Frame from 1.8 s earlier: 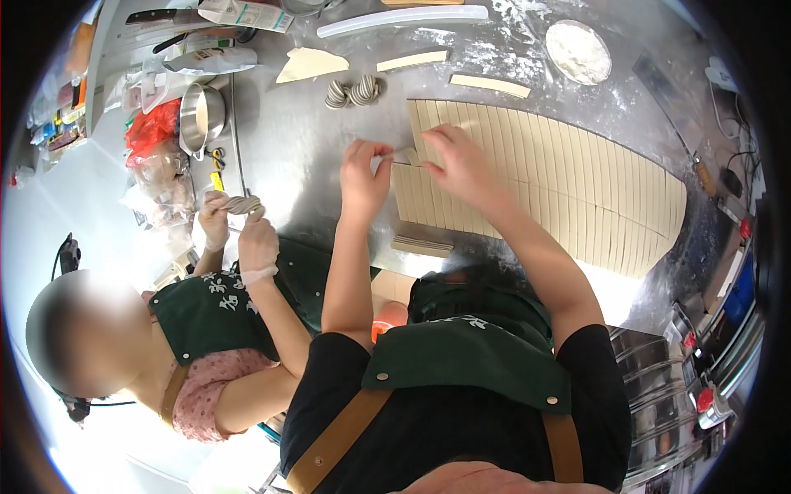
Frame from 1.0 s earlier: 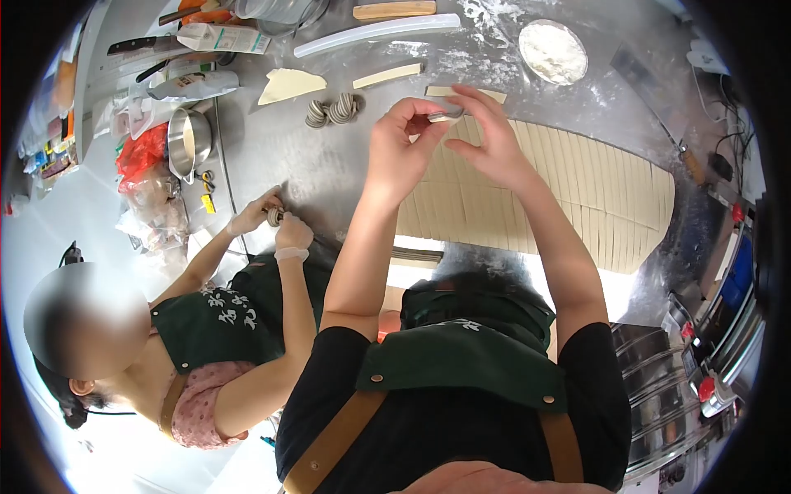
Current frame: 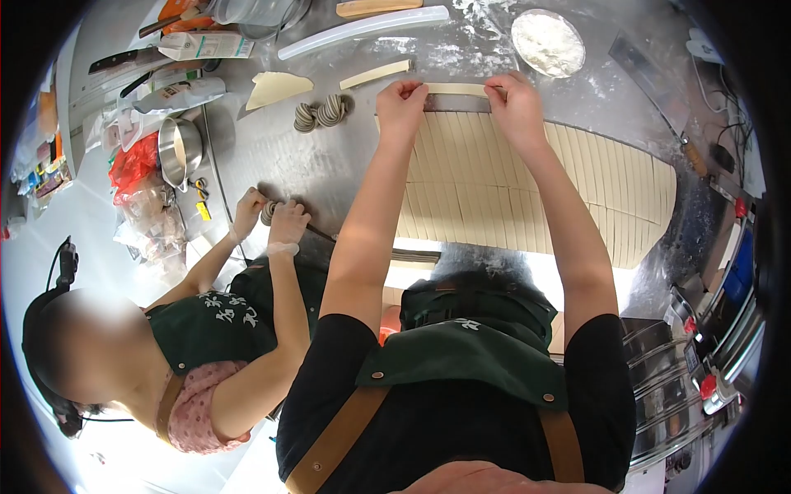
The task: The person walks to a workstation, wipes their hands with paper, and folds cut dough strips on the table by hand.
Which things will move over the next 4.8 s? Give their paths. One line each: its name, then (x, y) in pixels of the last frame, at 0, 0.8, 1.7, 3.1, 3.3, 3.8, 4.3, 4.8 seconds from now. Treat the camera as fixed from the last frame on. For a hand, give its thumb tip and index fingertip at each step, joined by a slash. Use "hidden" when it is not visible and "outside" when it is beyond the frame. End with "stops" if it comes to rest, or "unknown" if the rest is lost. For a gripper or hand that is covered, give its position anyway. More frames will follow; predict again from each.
cut dough strip: hidden hidden (380, 143) (444, 120) (458, 96) (453, 87) stops
left hand: (425, 86)/(420, 85) (427, 94)/(436, 82) (376, 131)/(371, 111) (409, 115)/(409, 106) (423, 90)/(420, 84) (413, 89)/(407, 79) (431, 98)/(437, 82) (429, 95)/(434, 83)
right hand: (489, 87)/(490, 84) (490, 98)/(491, 86) (487, 167)/(489, 151) (476, 131)/(474, 121) (491, 98)/(490, 91) (487, 93)/(488, 82) (488, 101)/(488, 87) (486, 96)/(485, 88)

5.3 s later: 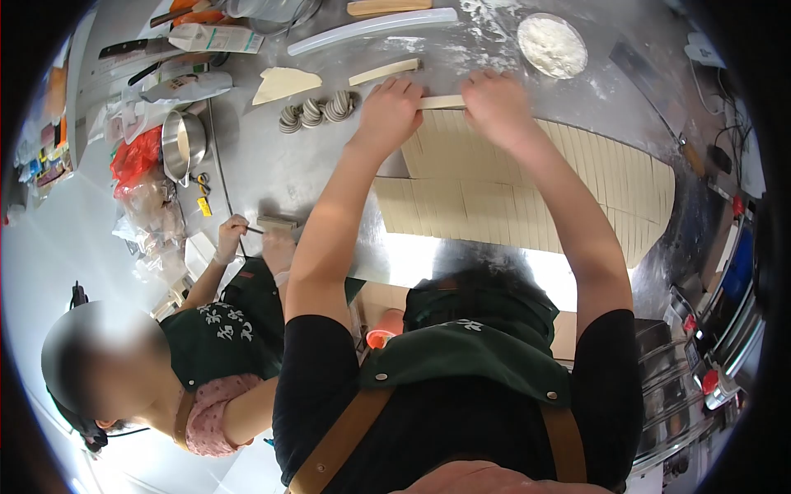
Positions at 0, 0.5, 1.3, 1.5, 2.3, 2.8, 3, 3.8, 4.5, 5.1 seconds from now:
stack of dough strips: (442, 101) (312, 163) (268, 204) stops
stack of dough strips: (384, 70) (384, 70) (386, 70) (398, 67) (384, 70) (353, 100) (334, 145) (343, 225) (332, 234) (332, 234)
left hand: (413, 109)/(417, 99) (301, 170)/(301, 161) (371, 88)/(368, 68) (384, 79)/(384, 64) (369, 83)/(370, 69) (332, 111)/(335, 97) (319, 154)/(322, 143) (331, 222)/(334, 216) (344, 162)/(349, 154) (374, 192)/(372, 185)
right hand: (475, 104)/(474, 97) (331, 162)/(333, 158) (407, 129)/(410, 116) (439, 115)/(445, 100) (414, 67)/(408, 60) (386, 99)/(383, 89) (365, 144)/(361, 139) (364, 231)/(361, 220) (433, 279)/(432, 263) (467, 274)/(467, 258)

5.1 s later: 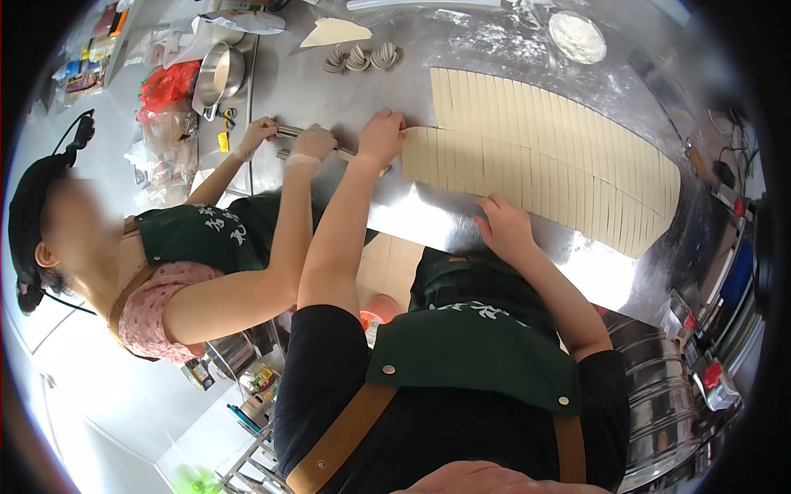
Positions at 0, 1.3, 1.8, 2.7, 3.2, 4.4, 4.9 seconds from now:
cut dough strip: (405, 151) (392, 202) (440, 206) (435, 213) (435, 213) (435, 213) hidden
cut dough strip: (413, 154) (413, 154) (413, 154) (414, 145) (398, 175) (450, 210) (458, 215)
left hand: (400, 134)/(399, 127) (384, 207)/(380, 203) (413, 207)/(410, 199) (408, 133)/(408, 128) (390, 177)/(388, 172) (429, 206)/(425, 204) (432, 210)/(429, 207)
right hand: (479, 220)/(481, 204) (407, 218)/(399, 198) (464, 215)/(464, 205) (421, 167)/(420, 137) (418, 184)/(412, 153) (475, 218)/(476, 210) (486, 222)/(488, 212)

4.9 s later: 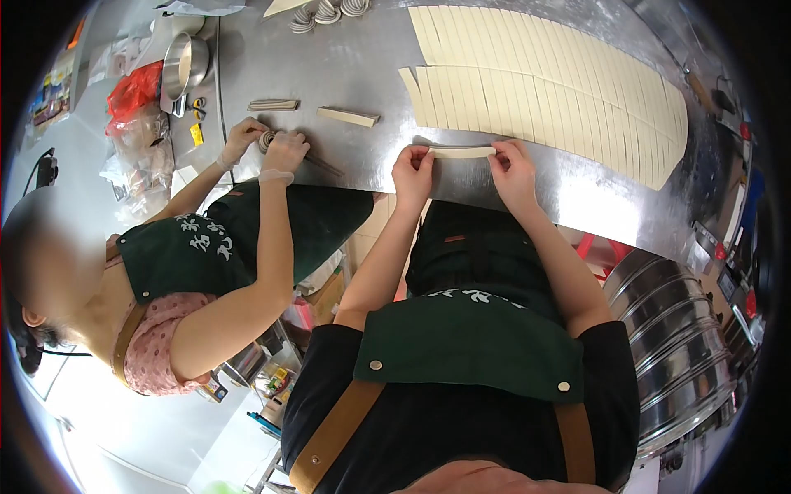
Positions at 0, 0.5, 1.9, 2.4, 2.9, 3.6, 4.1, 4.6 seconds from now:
cut dough strip: (461, 152) (465, 152) (429, 166) (429, 166) (429, 166) (429, 166) hidden hidden
cut dough strip: (412, 95) (412, 95) (389, 126) (393, 124) (414, 167) (453, 162) (456, 159) (466, 154)
left hand: (431, 154)/(426, 152) (443, 161)/(448, 145) (397, 137)/(377, 112) (389, 130)/(382, 118) (402, 176)/(409, 164) (431, 163)/(428, 158) (430, 157)/(425, 155) (459, 169)/(461, 147)
right hand: (493, 157)/(494, 146) (489, 160)/(488, 147) (401, 147)/(397, 123) (443, 167)/(441, 149) (427, 183)/(426, 152) (478, 171)/(478, 162) (482, 167)/(484, 158) (497, 165)/(501, 151)

